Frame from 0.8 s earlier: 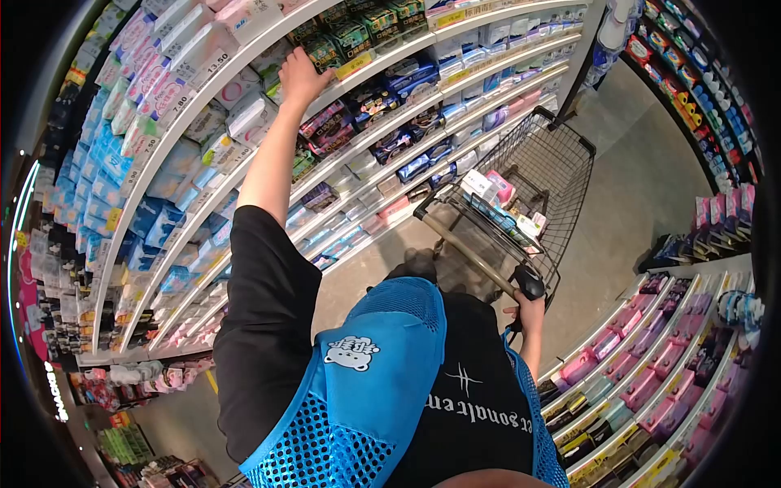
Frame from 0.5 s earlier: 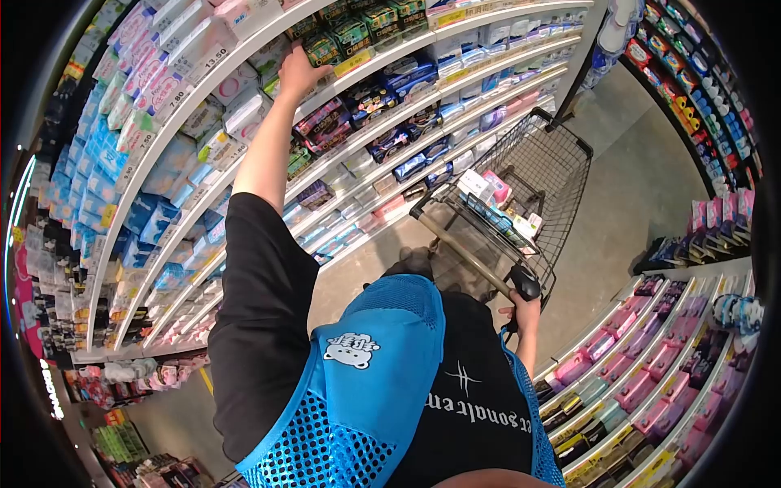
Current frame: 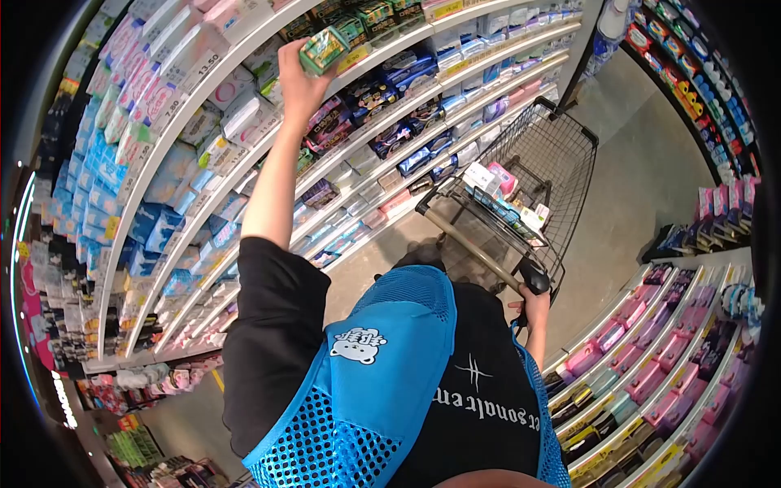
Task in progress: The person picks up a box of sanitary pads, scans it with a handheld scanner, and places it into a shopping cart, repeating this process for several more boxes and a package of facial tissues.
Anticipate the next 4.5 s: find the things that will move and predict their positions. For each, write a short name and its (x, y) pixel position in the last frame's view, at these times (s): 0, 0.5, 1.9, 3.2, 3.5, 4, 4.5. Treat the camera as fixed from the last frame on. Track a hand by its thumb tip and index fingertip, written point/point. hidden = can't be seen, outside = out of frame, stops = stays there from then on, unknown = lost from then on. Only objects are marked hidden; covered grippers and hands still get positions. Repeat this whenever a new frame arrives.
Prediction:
green sanitary pad box: (323, 50) (449, 219) (473, 211) (490, 184) (513, 169) (509, 186) (510, 200)
black handheld barcode scanner: (533, 276) (532, 276) (503, 274) (540, 274) stops
left hand: (335, 62)/(308, 41) (426, 201)/(465, 214) (471, 208)/(475, 204) (498, 198)/(487, 176) (511, 185)/(517, 159) (499, 192)/(515, 182) (511, 207)/(513, 192)
right hand: (523, 285)/(524, 282) (521, 285)/(522, 293) (498, 295)/(506, 273) (527, 280)/(529, 279) stops

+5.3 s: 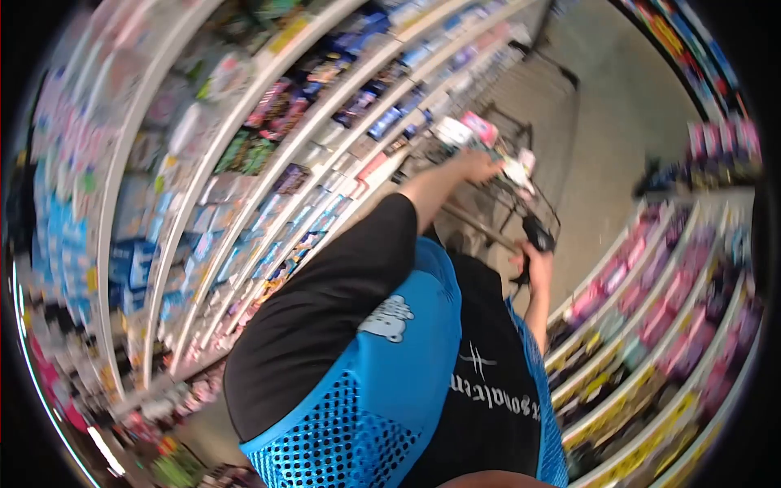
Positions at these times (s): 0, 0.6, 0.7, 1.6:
left hand: (501, 164)/(485, 165) (487, 151)/(484, 136) (465, 129)/(460, 105) (356, 45)/(332, 35)

